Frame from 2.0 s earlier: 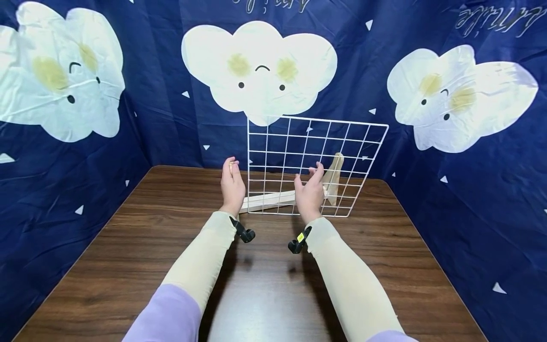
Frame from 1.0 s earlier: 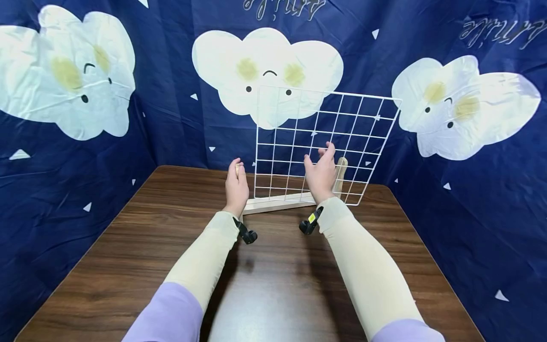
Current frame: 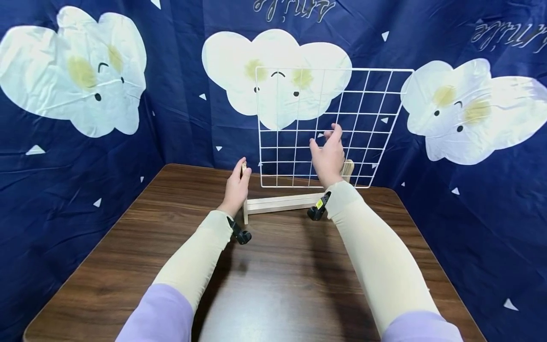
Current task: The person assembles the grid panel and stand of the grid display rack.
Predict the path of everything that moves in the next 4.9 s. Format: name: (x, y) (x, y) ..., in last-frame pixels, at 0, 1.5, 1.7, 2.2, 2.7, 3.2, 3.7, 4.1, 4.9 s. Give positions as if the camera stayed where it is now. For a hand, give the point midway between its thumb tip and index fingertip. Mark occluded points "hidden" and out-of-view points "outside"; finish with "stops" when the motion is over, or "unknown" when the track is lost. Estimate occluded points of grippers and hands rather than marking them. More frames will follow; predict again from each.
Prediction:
white wire grid panel: (325, 134) (322, 109) (321, 108) (314, 107) (309, 108) (307, 110) (308, 110) (309, 112) (307, 119)
right hand: (316, 129) (315, 105) (314, 104) (309, 103) (303, 104) (303, 104) (304, 104) (304, 105) (302, 110)

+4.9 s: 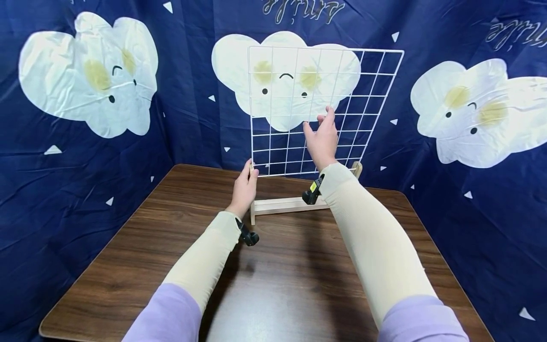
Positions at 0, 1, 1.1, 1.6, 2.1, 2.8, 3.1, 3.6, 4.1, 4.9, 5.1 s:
white wire grid panel: (315, 121) (314, 124) (314, 124) (313, 127) (311, 130) (309, 133) (309, 135) (309, 139) (308, 142) (307, 148) (307, 150)
right hand: (310, 112) (311, 116) (310, 116) (309, 120) (307, 123) (304, 126) (304, 128) (303, 132) (303, 135) (302, 142) (302, 143)

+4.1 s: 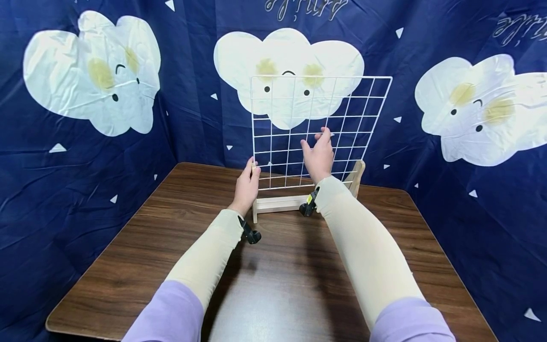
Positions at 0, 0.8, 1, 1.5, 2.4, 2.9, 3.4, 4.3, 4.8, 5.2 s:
white wire grid panel: (310, 140) (309, 146) (309, 148) (308, 150) (307, 156) stops
right hand: (305, 133) (304, 140) (304, 141) (304, 144) (302, 151) (303, 153) (303, 154) (321, 154) (346, 152) (362, 155)

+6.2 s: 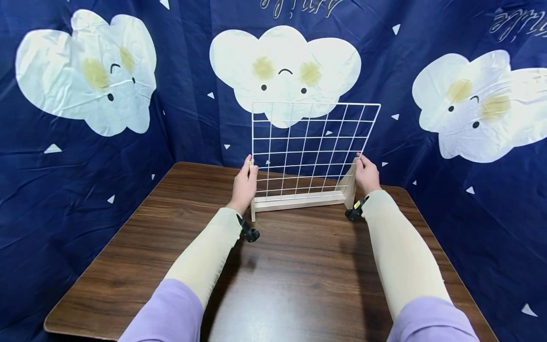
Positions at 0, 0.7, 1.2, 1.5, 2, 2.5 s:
left hand: (245, 159) (243, 154) (240, 149) stops

